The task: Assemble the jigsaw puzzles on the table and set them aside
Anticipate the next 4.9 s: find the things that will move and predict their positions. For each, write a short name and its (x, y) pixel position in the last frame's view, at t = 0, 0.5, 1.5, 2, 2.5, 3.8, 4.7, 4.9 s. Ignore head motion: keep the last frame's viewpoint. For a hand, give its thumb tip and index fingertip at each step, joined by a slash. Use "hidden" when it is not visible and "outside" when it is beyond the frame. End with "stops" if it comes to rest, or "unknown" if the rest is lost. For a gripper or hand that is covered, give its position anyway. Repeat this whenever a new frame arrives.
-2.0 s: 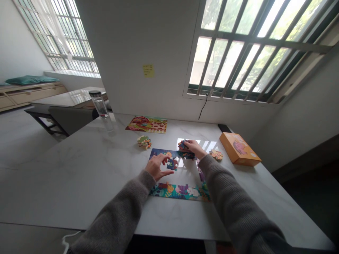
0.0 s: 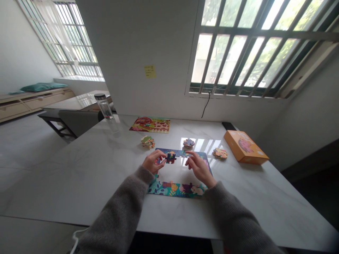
teal and purple puzzle piece: (171, 158) (175, 162) (175, 169) stops
dark blue puzzle piece: (189, 143) (189, 143) (189, 143) (189, 143) (188, 143) (176, 164) stops
left hand: (165, 160)/(166, 158) (169, 163)/(170, 160) (156, 160)/(158, 160) (157, 162)/(159, 162) (157, 163)/(159, 162) (171, 168)/(173, 157) (169, 159)/(170, 153) (170, 168)/(170, 154)
right hand: (188, 158)/(185, 154) (179, 169)/(177, 160) (179, 173)/(177, 170) (182, 165)/(180, 161) (187, 145)/(190, 144) (177, 170)/(176, 162) (176, 170)/(175, 161) (178, 168)/(177, 158)

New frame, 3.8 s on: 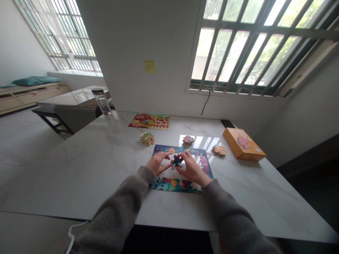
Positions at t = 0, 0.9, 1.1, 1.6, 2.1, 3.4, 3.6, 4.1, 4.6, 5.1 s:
reddish-brown puzzle piece: (188, 139) (188, 139) (188, 139) (188, 139) (188, 139) (188, 139) (188, 139) (188, 139) (187, 139) (175, 151)
left hand: (171, 165)/(173, 153) (169, 156)/(170, 150) (171, 164)/(171, 150) (167, 161)/(169, 154) (164, 163)/(165, 156) (169, 159)/(173, 155) (169, 159)/(173, 155) (169, 159)/(172, 156) (169, 159)/(172, 156) (169, 150)/(169, 148)
right hand: (177, 167)/(176, 158) (176, 166)/(175, 157) (178, 164)/(178, 154) (178, 165)/(177, 159) (177, 160)/(175, 156) (177, 159)/(172, 155) (177, 160)/(172, 155) (189, 142)/(187, 139) (189, 143)/(189, 141) (176, 156)/(175, 148)

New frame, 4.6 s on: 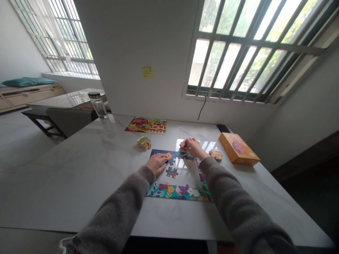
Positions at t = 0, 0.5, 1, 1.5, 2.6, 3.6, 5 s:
reddish-brown puzzle piece: (184, 144) (172, 156) (169, 159) (169, 165) (181, 153) (173, 161) (174, 160)
left hand: (166, 164)/(169, 161) (166, 155)/(166, 153) (166, 156)/(166, 156) (168, 158)/(168, 159) (164, 156)/(164, 152) (166, 163)/(172, 155) (170, 159)/(170, 155)
right hand: (186, 147)/(185, 145) (173, 161)/(172, 152) (172, 164)/(171, 153) (172, 163)/(174, 164) (185, 155)/(184, 148) (177, 160)/(178, 160) (176, 159)/(177, 161)

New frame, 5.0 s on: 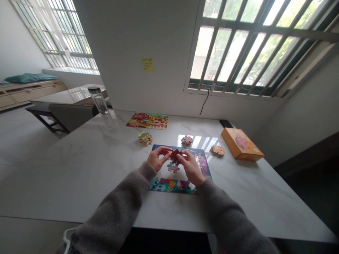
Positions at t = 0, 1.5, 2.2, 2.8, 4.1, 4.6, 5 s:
reddish-brown puzzle piece: (175, 155) (162, 157) (164, 163) stops
left hand: (172, 154)/(171, 150) (159, 162)/(160, 152) (161, 168)/(162, 160) (154, 160)/(156, 161) (153, 159)/(156, 161) (153, 164)/(155, 163) (152, 162)/(154, 164)
right hand: (177, 154)/(179, 156) (175, 163)/(174, 159) (179, 165)/(175, 164) (164, 170)/(164, 163) (165, 166)/(163, 165) stops

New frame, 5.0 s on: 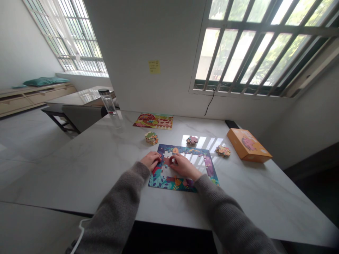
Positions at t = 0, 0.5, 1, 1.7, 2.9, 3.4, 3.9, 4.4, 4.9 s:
reddish-brown puzzle piece: (168, 162) (168, 161) (168, 169) stops
left hand: (158, 161)/(160, 163) (158, 164)/(161, 163) (158, 165)/(161, 163) (163, 172)/(163, 167) (164, 173)/(164, 166) (164, 174)/(167, 172) (161, 167)/(166, 167) (161, 165)/(165, 165) (160, 163)/(164, 162)
right hand: (172, 166)/(171, 162) (172, 166)/(170, 159) (171, 165)/(172, 164) (168, 175)/(168, 168) (169, 179)/(166, 177) (171, 189)/(166, 184) (171, 190)/(165, 184) (194, 168)/(192, 163) (192, 168)/(194, 164)

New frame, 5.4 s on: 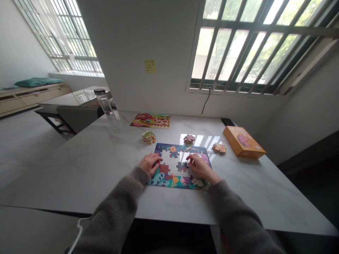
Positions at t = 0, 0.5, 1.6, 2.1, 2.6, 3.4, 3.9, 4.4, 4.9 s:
teal and purple puzzle piece: (183, 167) (183, 166) (168, 153) stops
pink patterned puzzle piece: (189, 138) (189, 138) (189, 138) (189, 138) (189, 138) (189, 138) (189, 138) (189, 137) (181, 138)
left hand: (159, 162)/(162, 161) (157, 162)/(161, 157) (157, 163)/(161, 157) (163, 158)/(165, 155) (167, 157)/(171, 156) (163, 155)/(167, 153) (159, 155)/(161, 154) (159, 156)/(161, 154) (161, 153)/(164, 150)
right hand: (190, 163)/(186, 161) (185, 171)/(185, 164) (169, 149)/(170, 146) (176, 160)/(172, 155) (176, 162)/(172, 156) (176, 162)/(173, 158) (181, 148)/(180, 144) (188, 138)/(192, 138) (183, 143)/(184, 138)

